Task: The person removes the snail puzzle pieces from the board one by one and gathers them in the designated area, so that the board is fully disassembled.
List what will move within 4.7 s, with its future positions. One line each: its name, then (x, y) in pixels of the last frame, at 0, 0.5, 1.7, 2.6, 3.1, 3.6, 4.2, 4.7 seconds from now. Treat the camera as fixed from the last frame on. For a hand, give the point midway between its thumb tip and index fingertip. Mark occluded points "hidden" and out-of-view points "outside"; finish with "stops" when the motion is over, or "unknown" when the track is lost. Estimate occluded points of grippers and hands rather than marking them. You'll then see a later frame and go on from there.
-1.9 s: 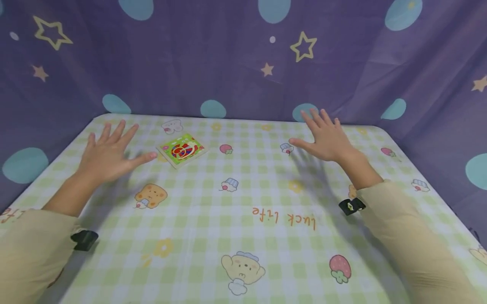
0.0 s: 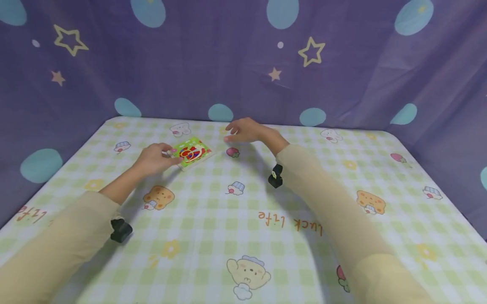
wooden snail puzzle board: (192, 153) (191, 152) (202, 154) (221, 167) (232, 176) (241, 187) stops
green corner puzzle piece with snail eyes: (196, 142) (196, 141) hidden hidden (241, 165) (250, 175) (250, 179) (251, 179)
green edge puzzle piece with white cloud: (187, 144) (186, 144) (199, 146) (221, 157) (232, 165) (241, 175) stops
green corner puzzle piece with pink flower: (177, 149) (177, 148) hidden hidden hidden hidden hidden (232, 176)
left hand: (171, 153) (173, 155) (188, 158) (208, 168) (218, 177) (226, 189) (227, 194) (231, 195)
right hand: (220, 135) (202, 143) (207, 154) (229, 170) (239, 180) (247, 192) (249, 197) (250, 188)

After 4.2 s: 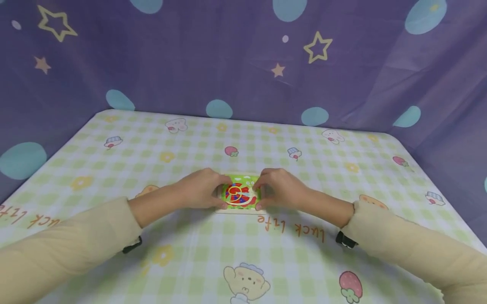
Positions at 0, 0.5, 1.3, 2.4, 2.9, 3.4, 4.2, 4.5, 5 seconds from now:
left hand: (225, 196) (230, 197) (236, 197) (238, 198) unknown
right hand: (249, 200) (250, 190) (249, 185) stops

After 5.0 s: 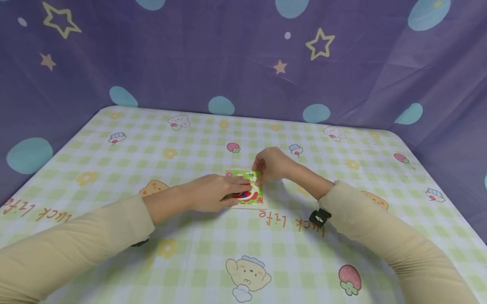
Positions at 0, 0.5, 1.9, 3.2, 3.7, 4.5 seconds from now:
green corner puzzle piece with snail eyes: (253, 175) (254, 175) (253, 174) (311, 176) (313, 175) (316, 176)
right hand: (250, 179) (251, 176) (247, 171) (305, 172) stops

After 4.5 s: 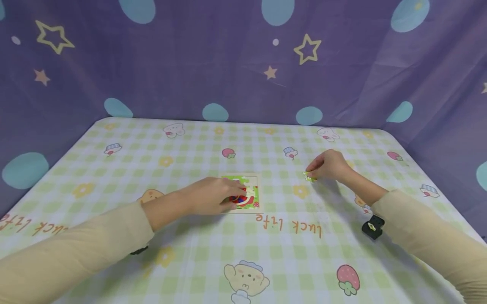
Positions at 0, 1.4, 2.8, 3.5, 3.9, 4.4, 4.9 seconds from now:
right hand: (302, 174) (305, 171) (240, 183) (239, 184) (239, 182) (236, 179) (234, 179)

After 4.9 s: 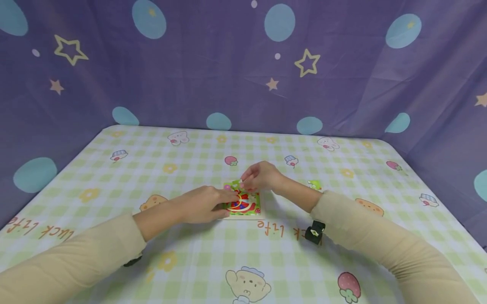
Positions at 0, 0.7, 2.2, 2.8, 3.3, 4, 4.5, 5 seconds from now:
green edge puzzle piece with white cloud: (236, 184) (243, 185) (287, 184) (294, 185) stops
right hand: (237, 185) (243, 183) (288, 181) (294, 183) (293, 183) (280, 177) (251, 180) (231, 186)

